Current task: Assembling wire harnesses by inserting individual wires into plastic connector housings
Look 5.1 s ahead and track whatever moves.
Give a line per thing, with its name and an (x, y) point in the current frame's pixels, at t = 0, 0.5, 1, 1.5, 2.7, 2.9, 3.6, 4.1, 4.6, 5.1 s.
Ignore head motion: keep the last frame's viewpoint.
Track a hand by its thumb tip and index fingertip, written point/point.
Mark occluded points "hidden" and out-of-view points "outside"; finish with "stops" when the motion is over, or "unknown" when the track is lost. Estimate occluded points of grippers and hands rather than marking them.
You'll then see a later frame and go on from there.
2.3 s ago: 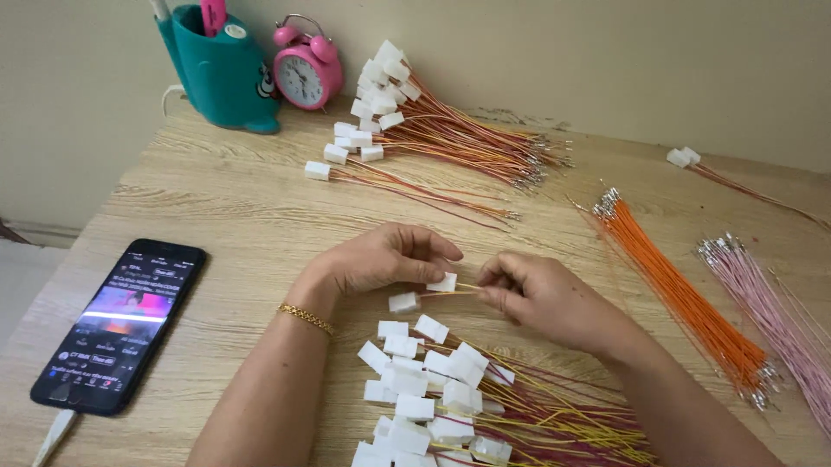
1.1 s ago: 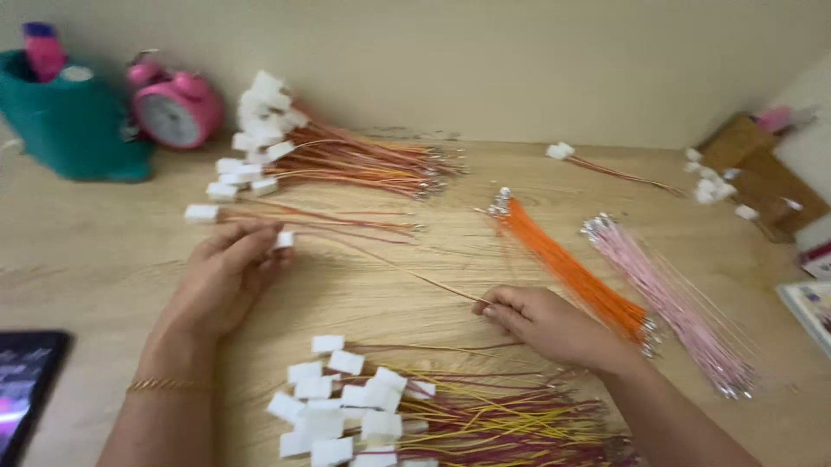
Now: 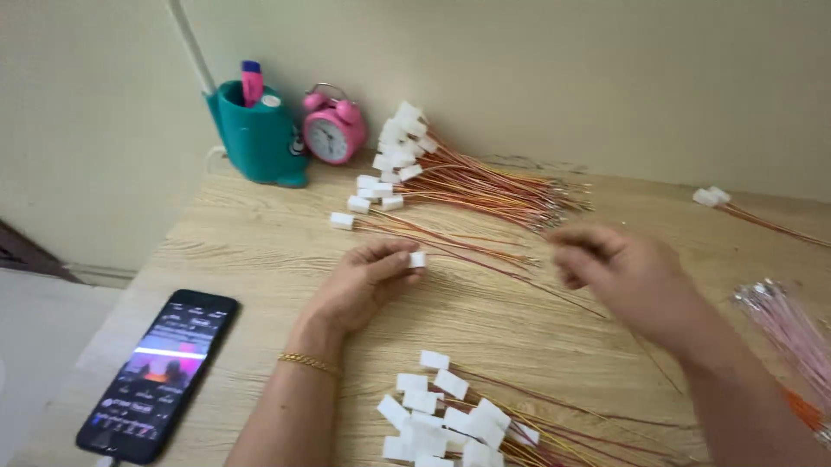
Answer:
white connector housing with wires: (417, 261) (419, 254) (419, 254) (422, 255) (426, 261) (422, 260) (419, 262) (364, 247) (352, 247) (365, 253)
orange wire: (617, 311) (525, 269) (526, 269) (524, 271) (536, 279) (534, 279) (531, 287) hidden hidden hidden
left hand: (410, 257)/(413, 245) (409, 250)/(415, 241) (411, 256)/(418, 242) (412, 257)/(421, 243) (420, 259)/(424, 246) (417, 259)/(421, 246) (409, 264)/(424, 248) (366, 264)/(370, 248) (345, 246)/(352, 233) (358, 258)/(363, 240)
right hand: (566, 259)/(556, 242) (455, 258)/(456, 254) (456, 256)/(456, 256) (452, 260)/(450, 260) (450, 260)/(451, 263) (448, 265)/(449, 265) (437, 265)/(431, 261) (774, 271)/(769, 278) (815, 324)/(822, 334) outside

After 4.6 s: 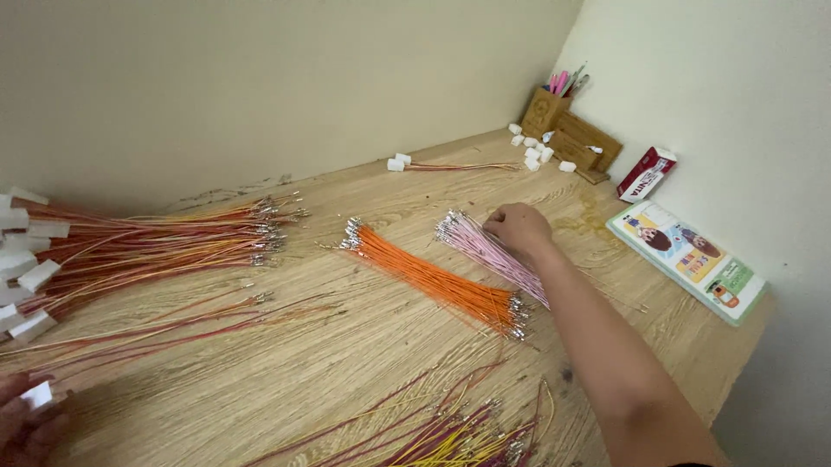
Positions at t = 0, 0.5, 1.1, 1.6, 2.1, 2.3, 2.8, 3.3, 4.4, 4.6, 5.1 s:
white connector housing with wires: (38, 394) (41, 400) (59, 390) (61, 387) (86, 365) (93, 363) (97, 368) (107, 370) (112, 373) (125, 375) (117, 379)
pale pink wire: (552, 257) (521, 245) (459, 225) (372, 278) (141, 378) (150, 369) (166, 355) (182, 347) (191, 350) stops
left hand: (19, 401)/(26, 376) (25, 415)/(23, 386) (36, 409)/(40, 386) (30, 403)/(35, 378) (54, 383)/(55, 358) (56, 382)/(60, 357) (60, 386)/(68, 359) (76, 386)/(84, 361) (82, 387)/(81, 365) (93, 387)/(93, 365) (91, 389)/(91, 367)
right hand: (483, 226)/(490, 230) (493, 208)/(495, 210) (409, 196)/(410, 200) (319, 253)/(331, 267) (118, 376)/(116, 374) (123, 369)/(118, 372) (125, 367)/(136, 363) (127, 365)/(138, 366) (124, 381)/(137, 381) stops

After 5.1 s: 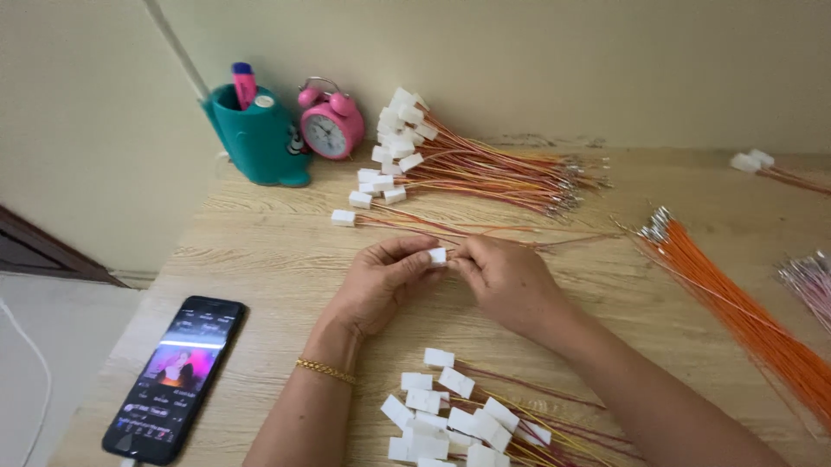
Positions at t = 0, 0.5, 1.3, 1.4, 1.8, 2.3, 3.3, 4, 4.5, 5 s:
white connector housing with wires: (438, 257) (362, 222) stops
white connector housing with wires: (439, 358) (439, 358) (449, 281) (454, 282) (432, 263) (411, 260) (419, 259) (429, 252) (433, 258) (433, 260)
pale pink wire: (714, 294) (714, 294) (714, 294) (714, 294) (736, 305) (765, 320) (779, 319) (553, 285) stops
left hand: (431, 256)/(433, 241) (350, 219)/(334, 199) (449, 277)/(457, 255) (451, 277)/(458, 262) (428, 256)/(437, 245) (406, 248)/(414, 246) (412, 251)/(420, 246) (428, 255)/(437, 238) (430, 259)/(440, 244) (429, 260)/(441, 246)
right hand: (460, 264)/(461, 268) (474, 261)/(473, 256) (477, 296)/(479, 303) (478, 291)/(480, 299) (553, 264)/(555, 270) (693, 248)/(686, 253) (721, 257)/(716, 252) (474, 267)/(473, 264) stops

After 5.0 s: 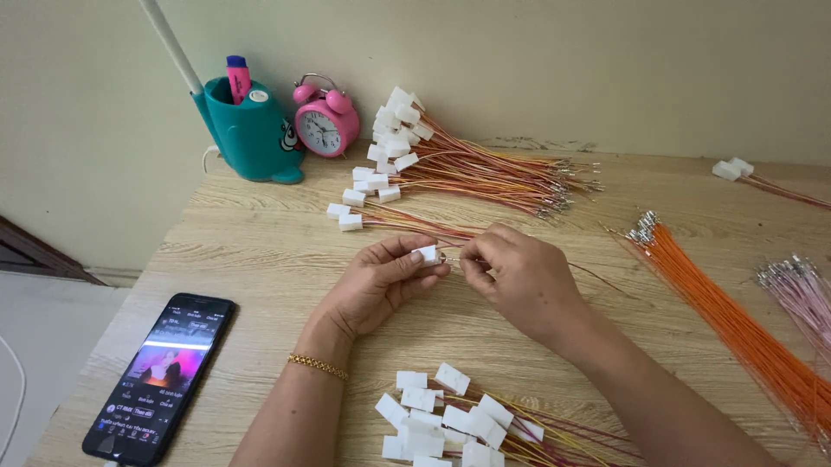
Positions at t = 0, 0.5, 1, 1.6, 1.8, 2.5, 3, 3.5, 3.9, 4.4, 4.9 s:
white connector housing with wires: (426, 256) (427, 258) (426, 261) (408, 262) (408, 261) (420, 261) stops
pale pink wire: (543, 280) (540, 282) (545, 284) (523, 271) (520, 275) (532, 282) hidden hidden hidden hidden hidden
orange wire: hidden hidden hidden hidden (691, 295) (707, 310) (556, 299) (539, 296) (554, 295) (544, 284) (539, 281)
left hand: (421, 256)/(433, 242) (423, 256)/(436, 245) (425, 261)/(433, 249) (404, 267)/(418, 252) (405, 265)/(418, 251) (420, 264)/(430, 250) (414, 264)/(425, 249) (412, 262)/(424, 247) (411, 262)/(423, 247) (412, 262)/(424, 248) (417, 266)/(426, 248)
right hand: (465, 261)/(467, 262) (461, 262)/(464, 264) (451, 270)/(456, 269) (532, 216)/(527, 218) (625, 230)/(632, 233) (634, 235)/(636, 244) (462, 281)/(462, 278) (457, 268)/(458, 266) stops

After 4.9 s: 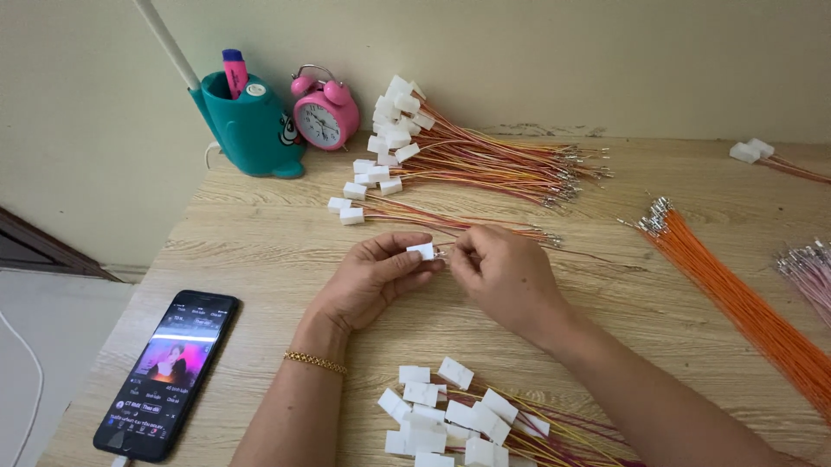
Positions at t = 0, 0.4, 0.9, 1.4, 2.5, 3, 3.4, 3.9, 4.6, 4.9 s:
white connector housing with wires: (421, 252) (422, 255) (411, 240) (343, 237) stops
white connector housing with wires: (456, 374) (456, 374) (456, 374) (456, 374) (465, 292) (420, 256) (423, 257) (421, 257) (416, 245) (414, 244)
orange wire: hidden hidden hidden hidden hidden hidden (728, 305) (728, 303) (546, 293) (536, 265)
left hand: (420, 257)/(429, 239) (424, 260)/(430, 242) (407, 242)/(409, 216) (333, 207)/(316, 196) (460, 280)/(471, 265) (415, 248)/(419, 238) (416, 250)/(419, 240) (416, 251)/(419, 242) (409, 241)/(415, 231) (407, 243)/(414, 230)
right hand: (455, 256)/(460, 261) (450, 261)/(453, 267) (455, 261)/(456, 231) (473, 270)/(474, 265) (502, 321)/(499, 313) (669, 378)/(673, 397) (657, 253)/(665, 249) (651, 256)/(661, 264) (481, 291)/(472, 283) (456, 260)/(455, 256)

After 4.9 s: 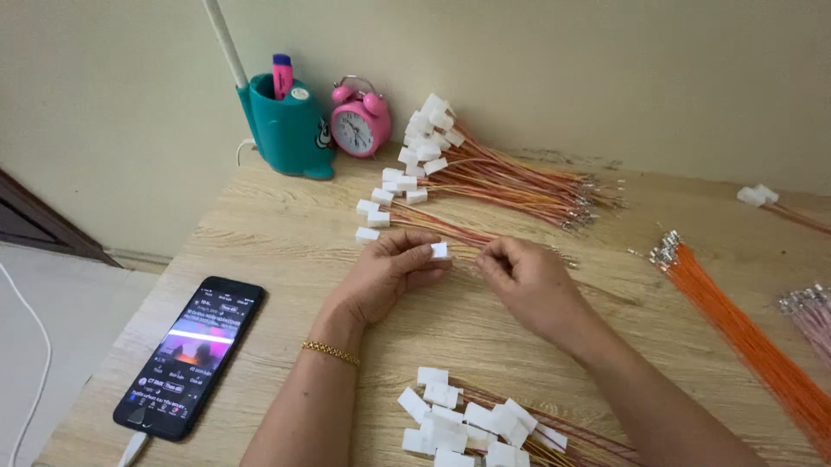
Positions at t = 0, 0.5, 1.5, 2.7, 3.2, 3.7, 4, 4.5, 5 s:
white connector housing with wires: (439, 250) (441, 254) (441, 256) (449, 266) (429, 266) (407, 255) (412, 257) (421, 259) (441, 265)
orange wire: (558, 279) (556, 279) (561, 286) (568, 296) (563, 300) (486, 276) (508, 279) (519, 278) (543, 292)
left hand: (432, 249)/(438, 238) (435, 251)/(441, 242) (434, 251)/(441, 243) (439, 262)/(442, 252) (422, 265)/(429, 255) (402, 266)/(409, 251) (405, 256)/(414, 246) (411, 260)/(418, 251) (432, 262)/(442, 252)
right hand: (480, 268)/(477, 265) (481, 268)/(483, 262) (477, 269)/(477, 267) (469, 269)/(473, 269) (471, 269)/(473, 272) (558, 233)/(548, 231) outside outside (827, 270)/(802, 267)

